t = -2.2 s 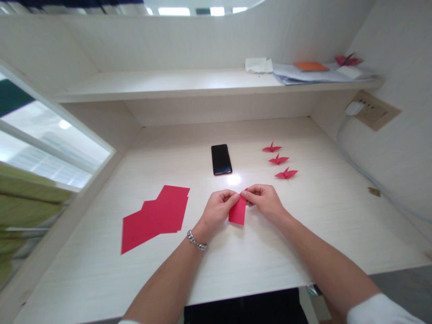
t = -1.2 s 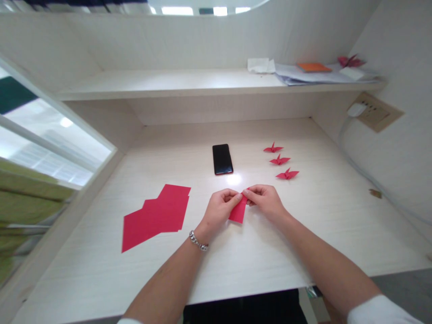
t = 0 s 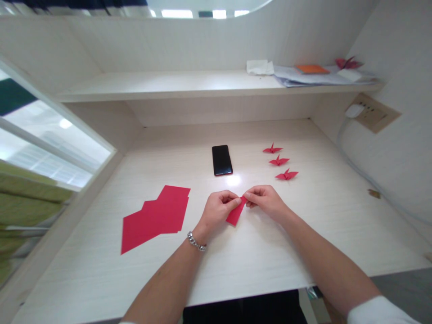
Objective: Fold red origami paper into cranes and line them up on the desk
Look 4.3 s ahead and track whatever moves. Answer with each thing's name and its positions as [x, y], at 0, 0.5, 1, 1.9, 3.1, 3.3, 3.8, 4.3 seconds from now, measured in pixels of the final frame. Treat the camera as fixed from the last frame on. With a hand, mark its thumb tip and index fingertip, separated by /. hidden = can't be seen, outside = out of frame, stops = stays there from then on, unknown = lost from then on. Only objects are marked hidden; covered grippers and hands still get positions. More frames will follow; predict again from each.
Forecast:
partly folded red origami paper: [236, 212] [236, 206] [236, 200] [231, 199] [237, 201] [238, 194] [242, 201] [239, 208]
left hand: [242, 200]/[241, 203] [238, 196]/[237, 201] [238, 195]/[238, 197] [231, 193]/[230, 196] [236, 191]/[238, 199] [229, 187]/[233, 179] [240, 199]/[241, 195] [237, 200]/[239, 199]
right hand: [244, 195]/[244, 199] [245, 193]/[246, 197] [245, 195]/[245, 197] [254, 191]/[253, 192] [248, 194]/[248, 196] [250, 193]/[249, 190] [246, 194]/[245, 193] [248, 202]/[243, 200]

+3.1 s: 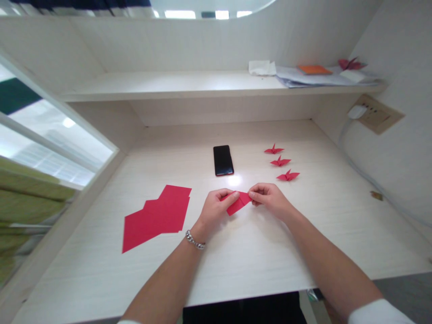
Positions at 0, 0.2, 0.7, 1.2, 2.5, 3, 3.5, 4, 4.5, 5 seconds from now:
left hand: [237, 192]/[239, 199] [230, 188]/[234, 180] [241, 199]/[242, 196] [238, 200]/[240, 199] [240, 199]/[239, 192] [240, 198]/[238, 192] [240, 197]/[237, 190] [243, 198]/[243, 198] stops
right hand: [249, 195]/[249, 196] [251, 194]/[250, 191] [247, 195]/[246, 193] [250, 203]/[244, 200] [243, 203]/[242, 200] [242, 203]/[242, 200] [244, 200]/[244, 194] [247, 196]/[250, 187] stops

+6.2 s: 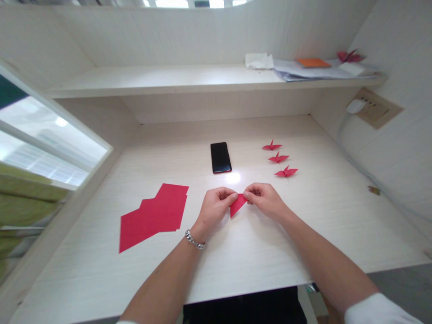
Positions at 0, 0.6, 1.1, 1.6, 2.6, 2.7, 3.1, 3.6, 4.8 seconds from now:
partly folded red origami paper: [237, 204] [240, 207] [232, 196] [242, 206] [238, 199] [238, 199] [238, 200] [240, 197] [239, 192]
left hand: [240, 195]/[239, 197] [240, 199]/[241, 201] [231, 188]/[231, 191] [234, 202]/[237, 204] [237, 194]/[238, 195] [237, 194]/[238, 195] [238, 193]/[240, 198] [239, 194]/[236, 183] [244, 202]/[239, 188]
right hand: [244, 195]/[243, 198] [244, 201]/[243, 203] [251, 187]/[249, 190] [248, 197]/[248, 199] [246, 190]/[247, 192] [246, 190]/[248, 192] [245, 190]/[246, 194] [245, 188]/[246, 185] [241, 196]/[240, 190]

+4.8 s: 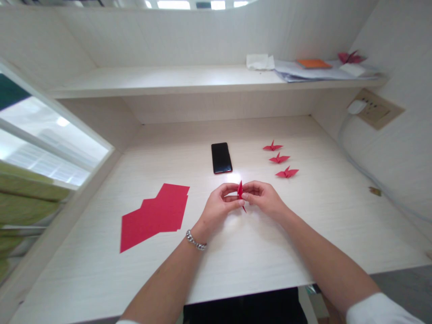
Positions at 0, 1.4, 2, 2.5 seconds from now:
left hand: [245, 202]/[240, 188] [242, 195]/[241, 189] [240, 194]/[239, 193] [236, 190]/[233, 189]

